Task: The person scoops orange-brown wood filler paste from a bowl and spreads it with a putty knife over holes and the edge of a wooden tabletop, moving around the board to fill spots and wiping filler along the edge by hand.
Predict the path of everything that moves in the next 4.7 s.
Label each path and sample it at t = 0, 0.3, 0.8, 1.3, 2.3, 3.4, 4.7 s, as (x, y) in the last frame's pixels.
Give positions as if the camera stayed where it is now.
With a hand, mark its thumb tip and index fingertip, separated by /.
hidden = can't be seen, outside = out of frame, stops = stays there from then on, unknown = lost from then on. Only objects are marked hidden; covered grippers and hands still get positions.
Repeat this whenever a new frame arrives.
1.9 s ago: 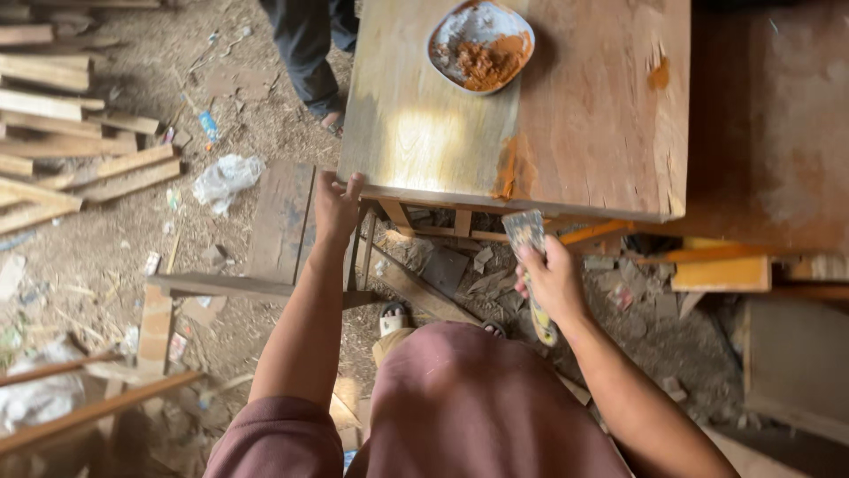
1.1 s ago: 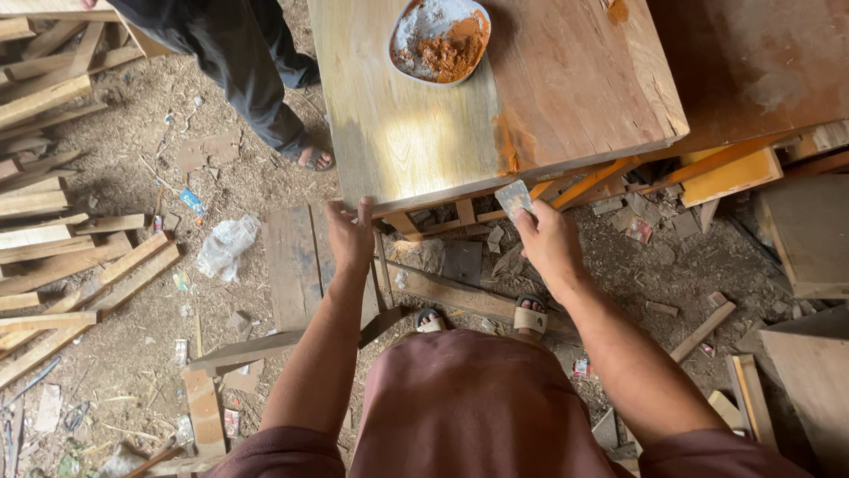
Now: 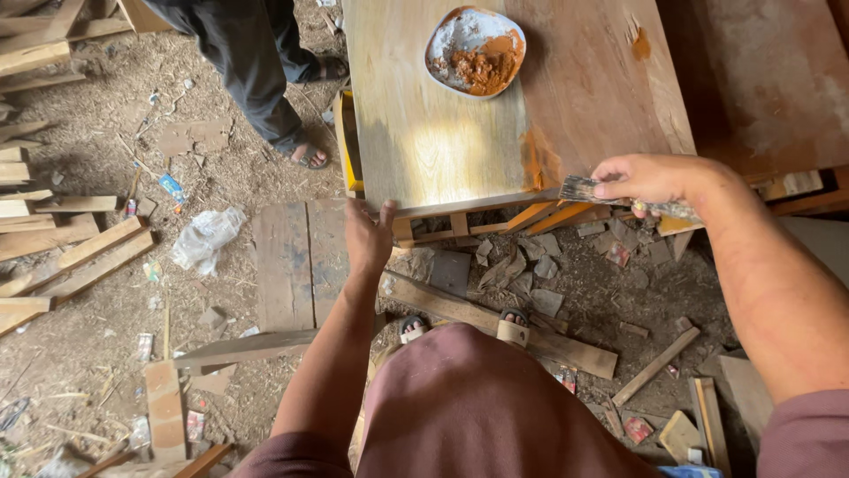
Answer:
putty knife with a stained handle: (629, 200) (709, 180) (716, 56) (668, 56) (741, 86) (624, 136) (615, 130)
left hand: (391, 201)/(367, 205) (394, 205)/(371, 206) (379, 208)/(357, 215) (371, 202)/(347, 211) (379, 204)/(353, 212) (387, 209)/(365, 216) (387, 208)/(365, 215)
right hand: (596, 195)/(594, 191) (667, 154)/(650, 160) (677, 42)/(663, 49) (664, 71)/(630, 48) (691, 86)/(666, 72) (611, 163)/(571, 160) (598, 153)/(563, 147)

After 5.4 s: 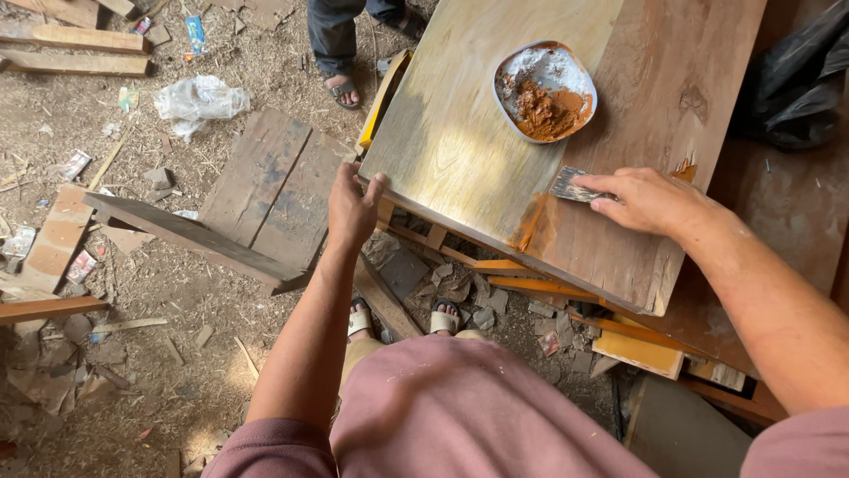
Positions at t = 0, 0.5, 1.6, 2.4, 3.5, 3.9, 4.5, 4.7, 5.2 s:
putty knife with a stained handle: (621, 198) (618, 192) (615, 210) (618, 214) (631, 162) (682, 103) (635, 91) (636, 83) (706, 234)
left hand: (383, 176)/(358, 166) (381, 177)/(356, 169) (384, 173)/(360, 165) (381, 173)/(357, 163) (484, 152)/(451, 107) (546, 164)/(497, 84) (550, 157)/(498, 89) (552, 159)/(500, 91) (548, 144)/(493, 73)
right hand: (598, 207)/(578, 183) (601, 198)/(581, 173) (589, 216)/(571, 189) (592, 219)/(572, 197) (612, 171)/(603, 145) (619, 134)/(606, 118) (606, 129)/(602, 126) (607, 131)/(605, 124) (668, 221)/(651, 227)

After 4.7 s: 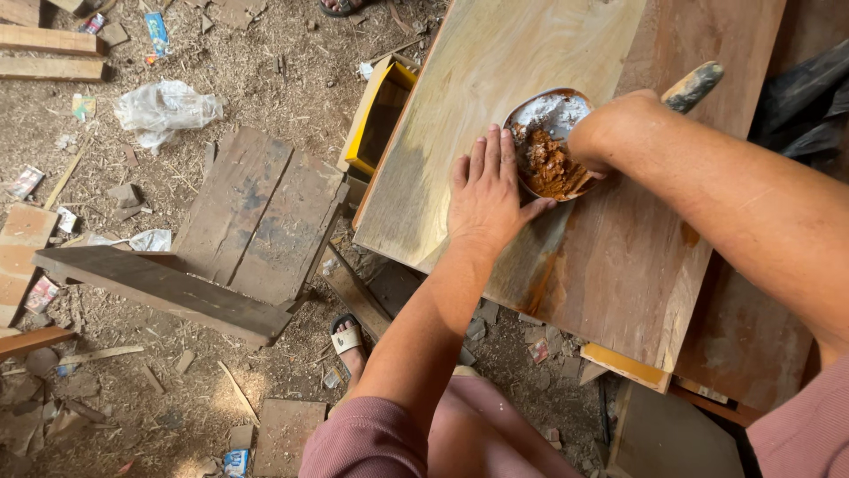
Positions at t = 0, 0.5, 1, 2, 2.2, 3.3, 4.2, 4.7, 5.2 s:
putty knife with a stained handle: (643, 125) (713, 288) (590, 411) (482, 318) (483, 306) (471, 301) (516, 305) (511, 326) (554, 342)
left hand: (554, 204)/(499, 130) (550, 190)/(491, 112) (466, 204)/(455, 158) (382, 129)/(357, 136) (378, 129)/(357, 135) (373, 117)/(345, 113) (376, 117)/(344, 112) (382, 135)/(360, 139) (394, 166)/(374, 173)
right hand: (612, 175)/(609, 164) (674, 272)/(655, 274) (621, 379)/(582, 379) (493, 290)/(484, 306) (497, 278)/(489, 282) (488, 270)/(470, 277) (534, 293)/(519, 305) (506, 305)/(510, 319) (520, 333)/(553, 299)

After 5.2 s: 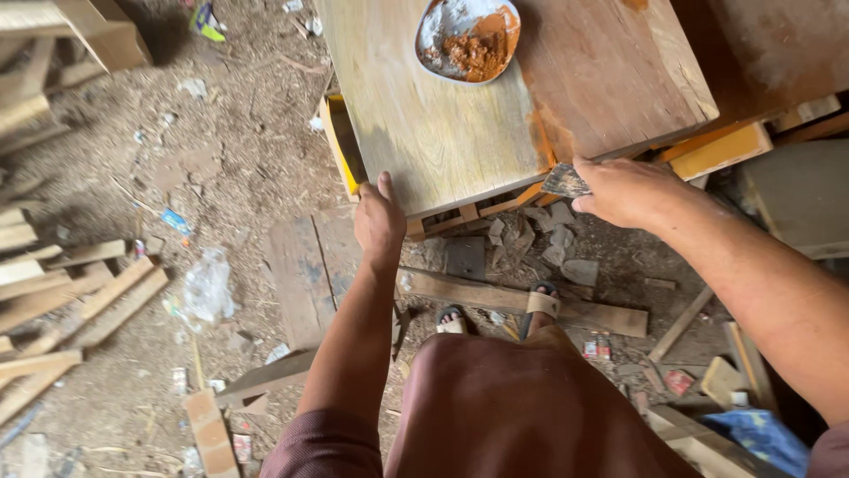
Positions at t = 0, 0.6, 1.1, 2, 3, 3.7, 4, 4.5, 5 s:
putty knife with a stained handle: (608, 190) (669, 219) (623, 235) (515, 220) (501, 241) (581, 214) (548, 202) (559, 187) (563, 194)
left hand: (384, 173)/(378, 192) (396, 174)/(390, 194) (375, 174)/(373, 193) (355, 167)/(349, 188) (346, 158)/(338, 179) (319, 129)/(312, 170) (322, 123)/(335, 179) (318, 122)/(328, 177) (310, 120)/(321, 171)
right hand: (574, 207)/(579, 161) (649, 234)/(644, 229) (623, 187)/(586, 205) (516, 197)/(541, 175) (503, 202)/(512, 184) (606, 172)/(597, 150) (568, 166)/(571, 145) (584, 158)/(597, 137) (587, 159)/(585, 141)

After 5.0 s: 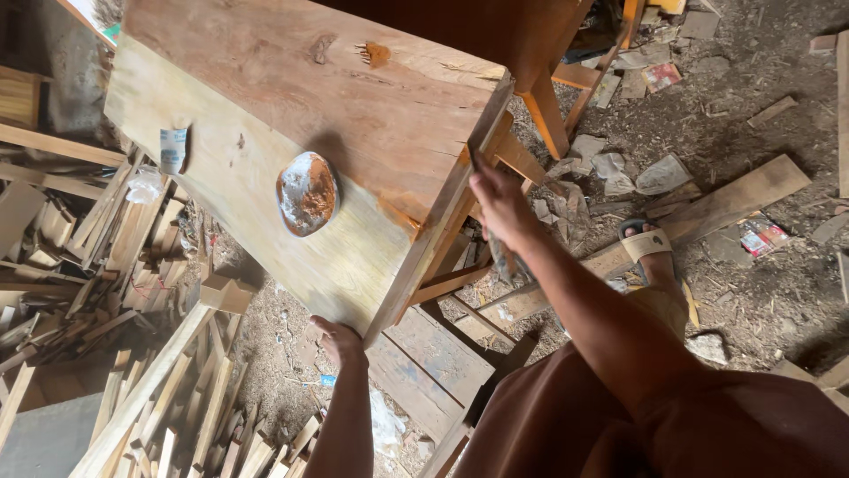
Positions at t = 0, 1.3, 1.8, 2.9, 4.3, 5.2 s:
putty knife with a stained handle: (488, 215) (490, 223) (488, 203) (532, 103) (538, 50) (530, 60)
left hand: (304, 312)/(335, 334) (327, 306)/(347, 326) (305, 304)/(338, 329) (322, 315)/(372, 320) (336, 310)/(377, 312) (334, 311)/(379, 316)
right hand: (473, 181)/(471, 160) (476, 188)/(468, 186) (474, 176)/(474, 149) (527, 129)/(491, 126) (544, 78)/(512, 101) (538, 92)/(500, 117)

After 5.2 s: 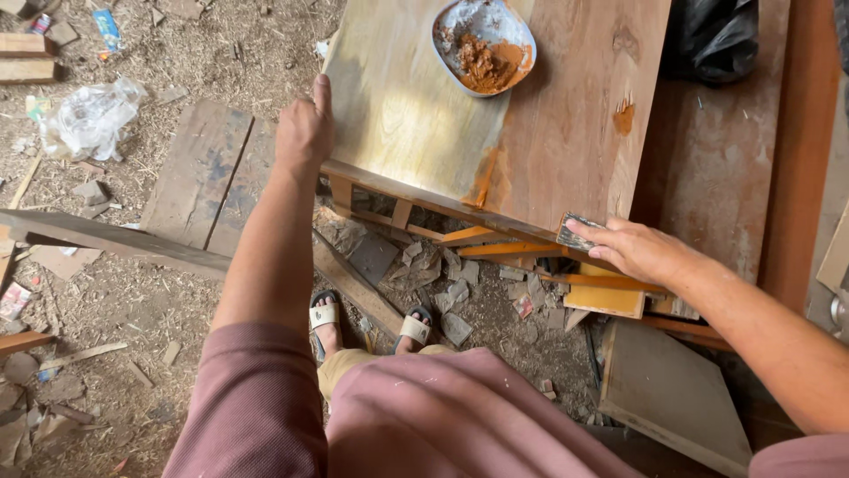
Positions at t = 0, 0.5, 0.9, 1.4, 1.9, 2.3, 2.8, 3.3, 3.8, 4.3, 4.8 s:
putty knife with a stained handle: (621, 248) (653, 264) (702, 239) (624, 250) (645, 241) (616, 223) (602, 232) (624, 287) (619, 257) (620, 257) (597, 340)
right hand: (591, 257)/(567, 226) (623, 261)/(607, 230) (619, 243)/(604, 223) (587, 251)/(568, 220) (593, 243)/(571, 215) (583, 230)/(561, 201) (560, 208)/(558, 180) (577, 257)/(566, 230) (579, 253)/(564, 223) (585, 237)/(580, 205) (554, 294)/(553, 269)

